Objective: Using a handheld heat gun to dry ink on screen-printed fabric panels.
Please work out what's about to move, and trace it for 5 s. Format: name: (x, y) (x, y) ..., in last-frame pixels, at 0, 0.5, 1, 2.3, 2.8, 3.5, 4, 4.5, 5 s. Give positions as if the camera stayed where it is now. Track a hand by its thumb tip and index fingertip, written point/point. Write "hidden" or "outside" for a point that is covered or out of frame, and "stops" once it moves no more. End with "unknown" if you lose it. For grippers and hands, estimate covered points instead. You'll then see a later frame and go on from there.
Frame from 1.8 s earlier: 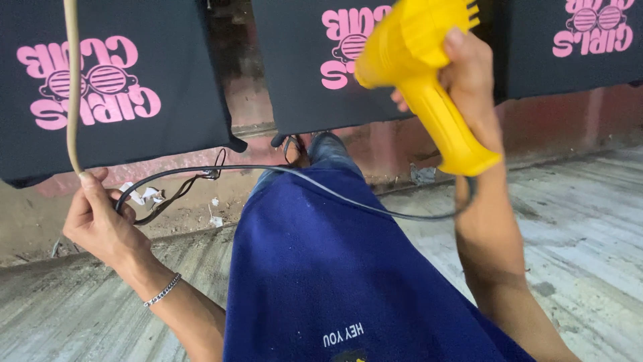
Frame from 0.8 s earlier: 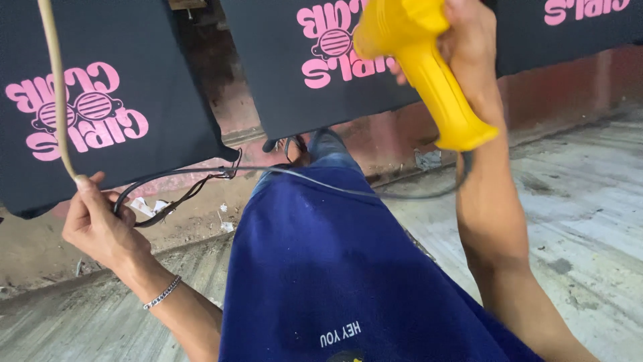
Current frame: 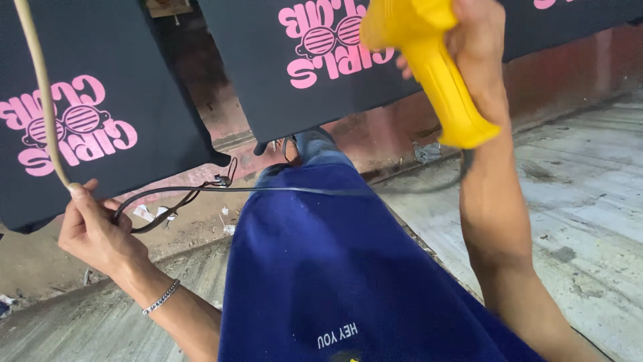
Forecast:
yellow heat gun: (423, 45) (453, 37) (474, 43) outside outside outside outside outside outside
beige and black power cord: (62, 177) (63, 172) (73, 158) outside outside outside outside outside outside
left hand: (71, 187)/(102, 182) (74, 181)/(103, 177) (82, 168)/(111, 167) outside outside outside outside outside outside
right hand: outside outside/(450, 2) outside/(467, 7) outside outside outside outside outside outside

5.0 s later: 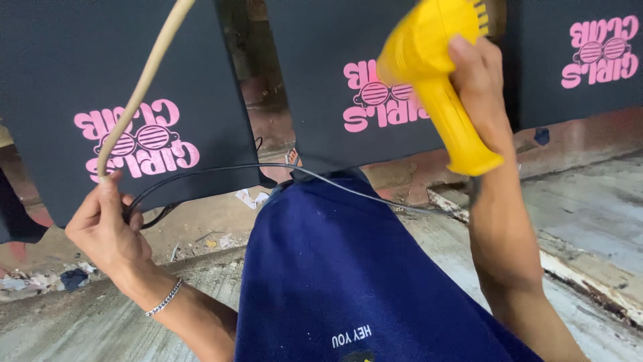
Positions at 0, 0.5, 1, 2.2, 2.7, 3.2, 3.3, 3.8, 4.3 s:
yellow heat gun: (434, 70) (438, 62) (472, 74) (507, 58) (505, 58) (511, 66) (514, 70) (478, 97) (445, 87)
beige and black power cord: (101, 169) (108, 162) (104, 162) (147, 178) (170, 184) (178, 192) (179, 196) (189, 202) (199, 203)
left hand: (106, 177)/(118, 172) (112, 170)/(132, 175) (109, 169)/(122, 166) (152, 186)/(159, 180) (175, 192)/(184, 185) (183, 199)/(192, 192) (185, 202)/(193, 197) (194, 207)/(201, 201) (203, 210)/(207, 202)
right hand: (451, 45)/(425, 43) (471, 31)/(438, 17) (496, 49)/(465, 41) (545, 25)/(496, 22) (552, 22)/(494, 13) (553, 34)/(506, 20) (552, 46)/(500, 38) (500, 79)/(458, 71) (471, 64)/(431, 54)

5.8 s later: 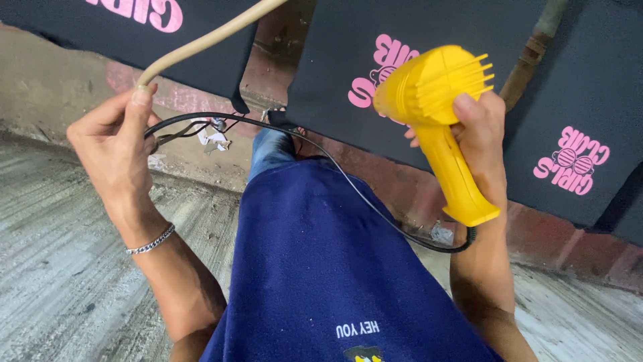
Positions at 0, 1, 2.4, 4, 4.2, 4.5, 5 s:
yellow heat gun: (435, 113) (441, 125) (468, 147) (518, 140) (508, 158) (521, 159) (511, 170)
beige and black power cord: (145, 78) (164, 76) (173, 57) hidden hidden (181, 147) (176, 126)
left hand: (145, 87)/(153, 84) (166, 85)/(171, 86) (175, 68)/(185, 71) unknown
right hand: (456, 98)/(423, 89) (468, 107)/(431, 86) (489, 135)/(461, 122) (566, 136)/(521, 107) (494, 156)/(503, 136) (566, 148)/(519, 122) (549, 162)/(509, 142)

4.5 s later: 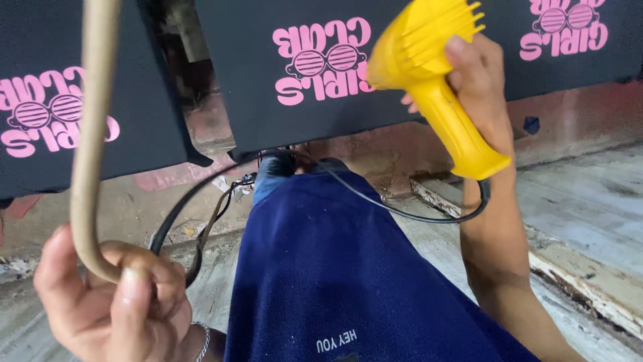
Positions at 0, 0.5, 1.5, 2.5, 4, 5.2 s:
yellow heat gun: (430, 72) (435, 87) (395, 41) outside outside outside
beige and black power cord: (86, 246) (111, 222) (48, 243) outside outside outside
left hand: (140, 271)/(68, 237) (130, 228)/(135, 225) (56, 250)/(86, 253) outside outside outside
right hand: (451, 40)/(415, 37) (456, 60)/(423, 59) (430, 1)/(403, 7) outside outside outside

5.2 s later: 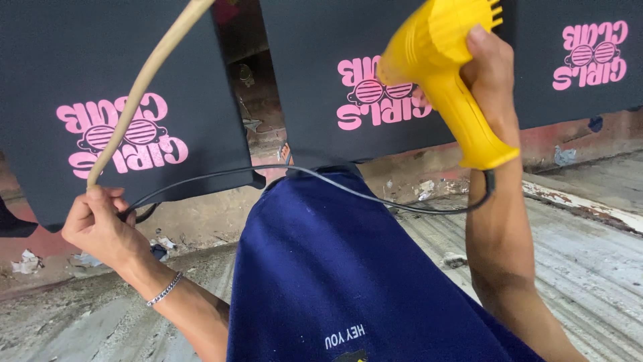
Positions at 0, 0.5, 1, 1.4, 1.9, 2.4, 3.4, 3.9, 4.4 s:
yellow heat gun: (440, 68) (461, 60) (462, 64) (471, 70) (490, 76) (494, 70) (483, 96) (434, 109) (426, 100)
beige and black power cord: (92, 179) (99, 170) (107, 171) (109, 167) (117, 170) (126, 166) (129, 169) (141, 170) (142, 174)
left hand: (92, 183)/(122, 195) (101, 174)/(128, 185) (107, 175)/(132, 188) (108, 175)/(134, 186) (116, 176)/(141, 185) (126, 173)/(152, 183) (133, 171)/(155, 186) (141, 172)/(165, 183) (144, 178)/(167, 192)
right hand: (475, 31)/(442, 18) (499, 29)/(466, 11) (508, 30)/(463, 19) (517, 37)/(477, 20) (531, 35)/(502, 28) (540, 27)/(499, 11) (516, 68)/(481, 66) (459, 90)/(424, 85) (440, 82)/(412, 71)

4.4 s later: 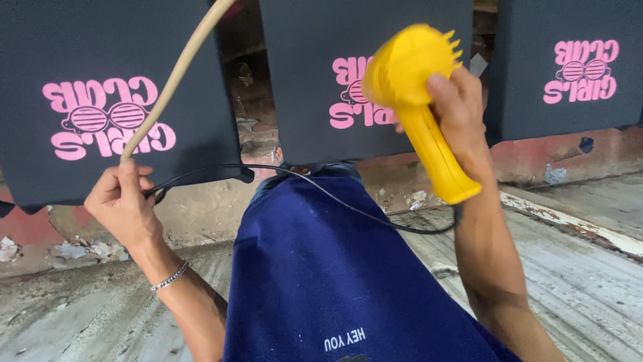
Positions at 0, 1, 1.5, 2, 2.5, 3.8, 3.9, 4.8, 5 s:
yellow heat gun: (416, 96) (409, 108) (387, 125) (396, 125) (406, 139) (457, 131) (454, 110) (480, 125) (486, 108)
beige and black power cord: (127, 153) (127, 153) (128, 160) (129, 152) (134, 147) (138, 137) (142, 137) (143, 130) (148, 127)
left hand: (128, 157)/(151, 174) (129, 157)/(152, 177) (129, 164)/(152, 178) (131, 157)/(152, 178) (136, 151)/(158, 175) (138, 144)/(162, 161) (139, 143)/(164, 160) (142, 135)/(168, 154) (147, 136)/(172, 154)
right hand: (430, 76)/(405, 68) (424, 92)/(397, 82) (402, 107)/(376, 106) (401, 113)/(383, 104) (422, 120)/(394, 110) (484, 110)/(448, 105) (486, 97)/(452, 89) (515, 104)/(478, 103) (528, 88)/(495, 80)

